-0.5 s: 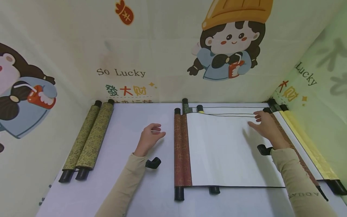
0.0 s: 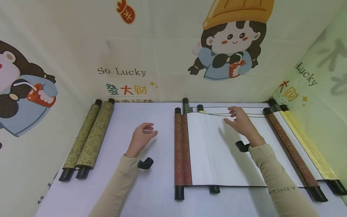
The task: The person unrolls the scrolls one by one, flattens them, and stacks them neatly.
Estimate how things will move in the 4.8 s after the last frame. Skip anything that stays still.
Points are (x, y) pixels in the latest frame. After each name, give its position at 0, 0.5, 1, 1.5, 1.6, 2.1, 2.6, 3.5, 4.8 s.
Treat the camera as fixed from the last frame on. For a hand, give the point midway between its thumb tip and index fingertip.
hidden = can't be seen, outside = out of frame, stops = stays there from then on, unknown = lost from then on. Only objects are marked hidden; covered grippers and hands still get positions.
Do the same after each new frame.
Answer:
left hand: (154, 129) (145, 130) (135, 132) (125, 130) (123, 130) (112, 128) (99, 126) (80, 122) (83, 134)
right hand: (228, 114) (205, 112) (181, 115) (156, 120) (152, 122) (131, 130) (115, 132) (94, 138) (94, 144)

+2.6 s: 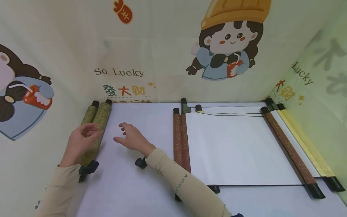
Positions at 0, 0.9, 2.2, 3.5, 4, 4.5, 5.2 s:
green-gold patterned scroll: (87, 138) (87, 138) (92, 137) (99, 133) (103, 131) (113, 130) (128, 128)
left hand: (97, 128) (78, 124) (80, 135) (88, 136) (94, 135) (102, 134) (118, 131)
right hand: (113, 133) (92, 139) (92, 146) (96, 145) (101, 144) (112, 145) (129, 141)

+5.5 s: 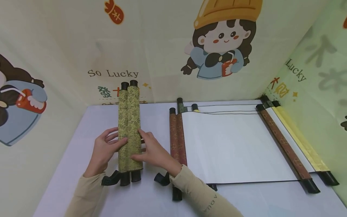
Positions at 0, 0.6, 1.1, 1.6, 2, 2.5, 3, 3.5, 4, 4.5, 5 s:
green-gold patterned scroll: (130, 129) (143, 129) (153, 129) (161, 130) (164, 130) (172, 132) (175, 132) (177, 131) (177, 131) (175, 131) (179, 134)
left hand: (121, 133) (136, 133) (146, 134) (154, 134) (158, 135) (164, 136) (168, 136) stops
right hand: (133, 142) (146, 142) (157, 141) (165, 140) (170, 140) (176, 140) (180, 140) (186, 140) (190, 139) (192, 138) (195, 139)

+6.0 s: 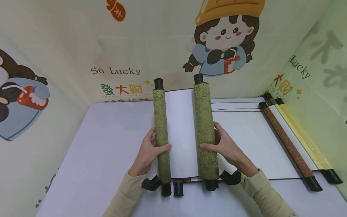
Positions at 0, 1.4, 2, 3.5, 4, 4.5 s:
green-gold patterned scroll: (183, 133) (185, 136) (186, 138) (190, 140) stops
left hand: (164, 136) (161, 138) (159, 140) (160, 141) (155, 142) (148, 141)
right hand: (203, 134) (209, 130) (213, 130) (220, 128) (227, 126) (232, 125)

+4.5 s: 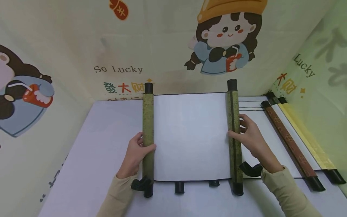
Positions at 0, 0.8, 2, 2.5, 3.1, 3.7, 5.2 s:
green-gold patterned scroll: (191, 137) (193, 137) (192, 138) (191, 138) (192, 137) (193, 139) (215, 140)
left hand: (149, 139) (142, 136) (134, 134) (130, 133) (120, 131) (116, 131) (142, 130)
right hand: (233, 123) (241, 120) (250, 119) (252, 118) (261, 117) (267, 116) (285, 112)

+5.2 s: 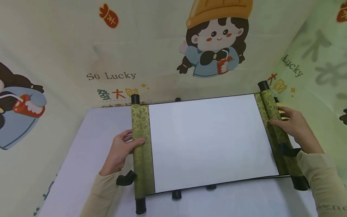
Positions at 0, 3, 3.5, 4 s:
green-gold patterned scroll: (209, 142) (232, 149) stops
left hand: (136, 135) (174, 138) (168, 137) unknown

